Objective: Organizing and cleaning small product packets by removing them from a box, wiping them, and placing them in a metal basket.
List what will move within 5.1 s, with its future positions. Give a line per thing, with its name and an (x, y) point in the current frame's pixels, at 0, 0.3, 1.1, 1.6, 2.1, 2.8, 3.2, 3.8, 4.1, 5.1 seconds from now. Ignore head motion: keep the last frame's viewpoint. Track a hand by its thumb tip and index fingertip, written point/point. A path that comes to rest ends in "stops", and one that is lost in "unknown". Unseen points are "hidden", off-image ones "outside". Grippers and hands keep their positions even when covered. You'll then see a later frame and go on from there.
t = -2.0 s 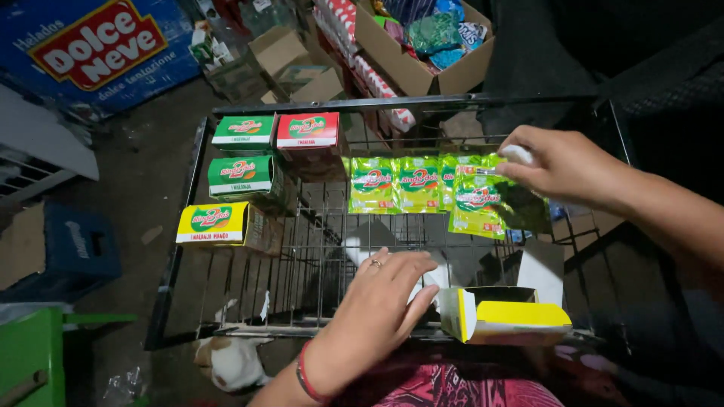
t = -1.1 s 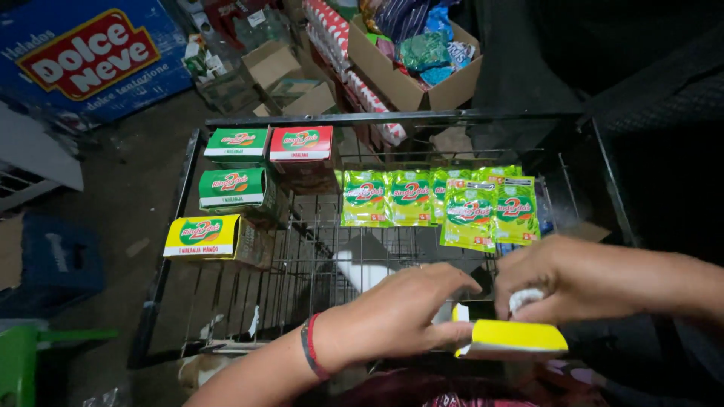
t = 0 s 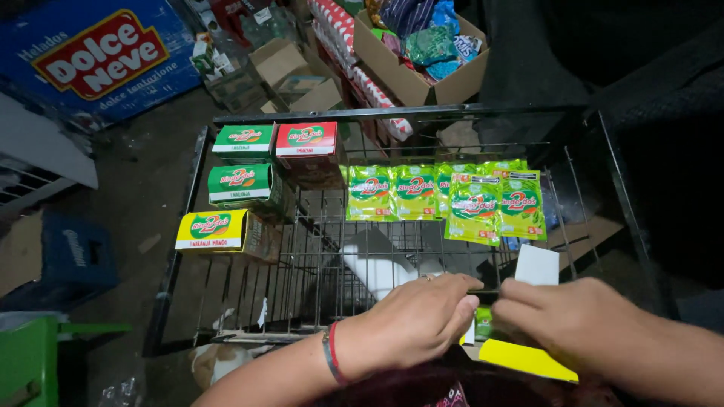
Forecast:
open yellow carton: (515, 348) (511, 360) (511, 358) (516, 323) (506, 320) (506, 320) (506, 320) (506, 320) (506, 320) (511, 350)
crumpled white wipe: hidden hidden hidden (576, 210) (533, 193) (477, 170) (475, 174) (442, 167) (477, 203) hidden
green drink-mix packet: hidden hidden hidden (514, 221) (456, 228) (440, 237) (435, 209) (422, 210) stops
left hand: (474, 304)/(477, 288) (477, 304)/(478, 294) (473, 299)/(471, 296) (477, 304)/(463, 306) (430, 257)/(415, 274) (441, 216)/(451, 209) (415, 195)/(411, 198) (407, 225)/(392, 199) (427, 271)/(428, 245) (474, 356)/(474, 342)
right hand: (519, 333)/(514, 322) (515, 332)/(516, 328) (521, 318)/(505, 311) (542, 218)/(537, 199) (498, 220)/(475, 215) (472, 207)/(457, 220) (454, 196)/(454, 181) (435, 179)/(433, 162) (469, 220)/(463, 219) (509, 340)/(505, 332)

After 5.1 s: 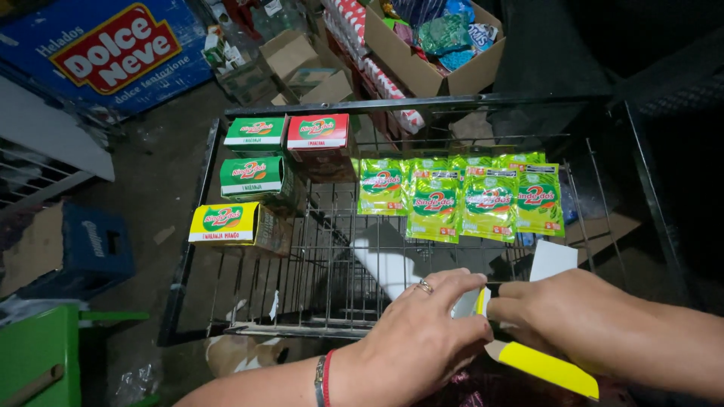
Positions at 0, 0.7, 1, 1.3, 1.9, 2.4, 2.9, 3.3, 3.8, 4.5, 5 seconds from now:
open yellow carton: (523, 345) (522, 348) (522, 348) (529, 360) (529, 365) (528, 357) (528, 362) (528, 366) (532, 348) (525, 315) (525, 315)
crumpled white wipe: hidden hidden hidden hidden hidden hidden hidden hidden (551, 316) (567, 238) (517, 196)
green drink-mix packet: hidden hidden hidden hidden hidden hidden hidden hidden (522, 320) (509, 259) (465, 234)
left hand: (485, 350)/(485, 336) (482, 343)/(483, 332) (485, 347)/(487, 335) (486, 351)/(485, 342) (488, 369)/(497, 353) (488, 353)/(502, 343) (489, 350)/(503, 343) (492, 354)/(498, 341) (477, 337)/(490, 326) (491, 285)/(484, 245) (464, 241)/(462, 224)
right hand: (520, 334)/(516, 326) (532, 324)/(522, 310) (532, 315)/(510, 294) (535, 321)/(526, 315) (526, 332)/(523, 336) (517, 332)/(517, 333) (519, 333)/(522, 338) (520, 332)/(511, 330) (549, 336)/(525, 318) (537, 276)/(502, 220) (488, 228)/(473, 182)

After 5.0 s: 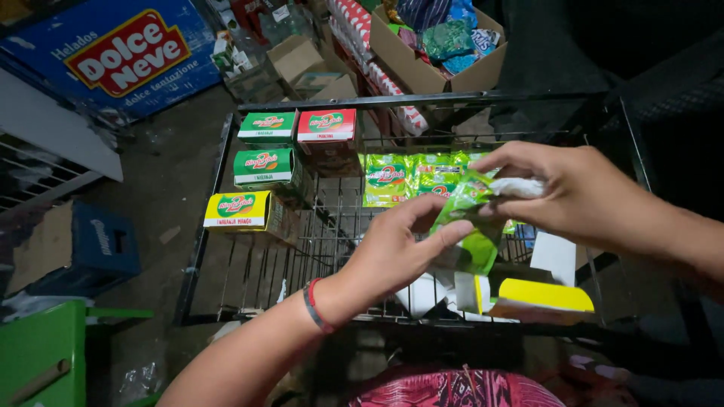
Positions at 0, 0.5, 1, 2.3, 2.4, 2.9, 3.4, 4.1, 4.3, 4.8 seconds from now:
open yellow carton: (526, 298) (526, 298) (526, 298) (536, 320) (535, 323) (521, 336) (524, 323) (516, 326) (520, 320) (527, 302)
crumpled white wipe: (517, 188) (510, 198) (527, 232) (559, 289) (533, 295) hidden hidden hidden (542, 289) (561, 252)
green drink-mix packet: (467, 220) (403, 190) (391, 198) stops
green drink-mix packet: hidden hidden hidden hidden hidden hidden hidden hidden (515, 297) (555, 275)
left hand: (466, 229)/(465, 214) (387, 180)/(392, 182) (377, 186)/(376, 193) (506, 344)/(518, 311) (516, 390)/(509, 324) (486, 325)/(501, 308) (489, 328)/(501, 269) (482, 331)/(488, 274) (477, 333)/(482, 280) (487, 347)/(482, 267)
right hand: (490, 219)/(475, 175) (495, 210)/(492, 195) (519, 249)/(512, 234) (538, 306)/(523, 318) (525, 312)/(512, 320) (517, 321)/(517, 321) (520, 310)/(523, 314) (521, 317)/(523, 299) (542, 314)/(539, 287) (612, 284)/(574, 263)

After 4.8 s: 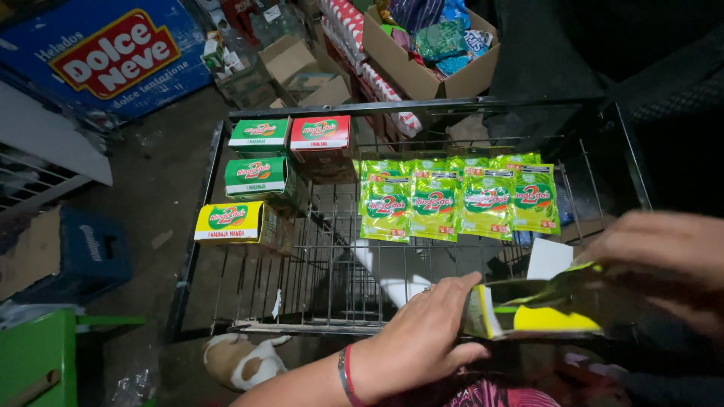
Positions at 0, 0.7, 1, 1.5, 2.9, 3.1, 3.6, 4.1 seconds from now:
open yellow carton: (526, 312) (529, 310) (529, 310) (529, 310) (529, 345) (523, 338) (523, 333) (510, 331)
crumpled white wipe: (559, 260) (594, 193) (611, 162) (594, 155) hidden hidden hidden (509, 325)
green drink-mix packet: (554, 286) (526, 226) (524, 188) (525, 191) (530, 208) stops
left hand: (486, 358)/(479, 275) (493, 255)/(490, 235) (483, 231)/(489, 211) (475, 251)/(500, 226) (495, 347)/(499, 341) (510, 356)/(509, 335) (491, 337)/(507, 289) (459, 331)/(482, 275)
right hand: (611, 294)/(573, 271) (569, 217)/(553, 195) (565, 169)/(546, 165) (555, 179)/(538, 143) (548, 325)/(502, 302) (530, 321)/(534, 327) (505, 334)/(500, 339) (511, 350)/(509, 345)

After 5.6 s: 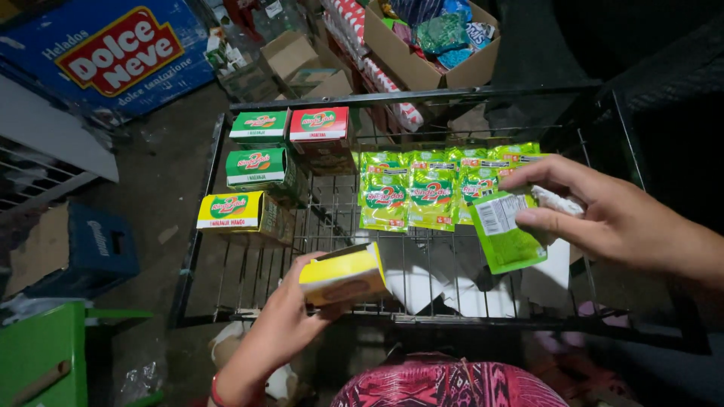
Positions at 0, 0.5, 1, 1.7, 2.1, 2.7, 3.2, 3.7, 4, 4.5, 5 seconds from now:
open yellow carton: (344, 278) (353, 294) (353, 294) (353, 294) (353, 294) (353, 294) (353, 294) (353, 294) (353, 294) (353, 294) (363, 293)
crumpled white wipe: (557, 201) (585, 201) (583, 196) (572, 181) (558, 169) (532, 160) (509, 179) (501, 176) (501, 176) (523, 160) (514, 199)
green drink-mix packet: (508, 232) (527, 194) (527, 212) (545, 169) (515, 153) (508, 172) (482, 193) (480, 199) (478, 199) (487, 191) (487, 191)
left hand: (339, 309)/(328, 259) (326, 355)/(307, 248) (374, 269)/(386, 191) (465, 162)/(461, 157) (455, 164)/(459, 154) (475, 184)/(474, 172) (447, 184)/(445, 159) (432, 191)/(436, 183) (409, 207)/(419, 197) (378, 326)/(375, 266) (344, 309)/(363, 300)
right hand: (528, 218)/(503, 189) (551, 221)/(543, 206) (539, 212)/(538, 209) (539, 168)/(527, 148) (506, 176)/(496, 165) (494, 184)/(489, 157) (485, 187)/(493, 186) (487, 188)/(489, 178) (488, 185)/(494, 169) (506, 173)/(511, 151) (494, 210)/(489, 202)

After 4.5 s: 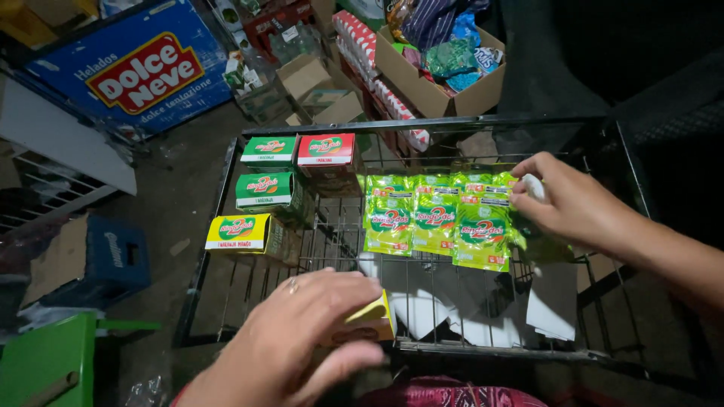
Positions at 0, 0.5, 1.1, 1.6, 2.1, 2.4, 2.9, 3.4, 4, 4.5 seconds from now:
open yellow carton: (368, 320) (366, 319) (438, 311) (462, 272) (459, 283) (461, 288) (468, 306) (436, 285) (416, 277) (418, 273)
crumpled white wipe: (529, 188) (520, 227) hidden hidden hidden hidden hidden (539, 216) hidden hidden
green drink-mix packet: (540, 240) (540, 240) (540, 240) (540, 240) (540, 240) (540, 240) (540, 240) (540, 240) (539, 236) (565, 215)
left hand: (377, 358)/(375, 297) (346, 334)/(366, 325) (413, 305)/(420, 312) (419, 331)/(419, 242) (423, 320)/(427, 253) (436, 327)/(435, 275) (441, 333)/(430, 273) (410, 314)/(404, 261) (395, 319)/(384, 246) (400, 326)/(381, 241)
right hand: (512, 200)/(517, 178) (500, 238)/(495, 228) (492, 304)/(481, 292) (484, 305)/(494, 304) (458, 318)/(470, 307) (466, 285)/(466, 239) (484, 298)/(466, 281) (526, 237)/(523, 212) (549, 229)/(543, 195) (596, 199)/(615, 194)

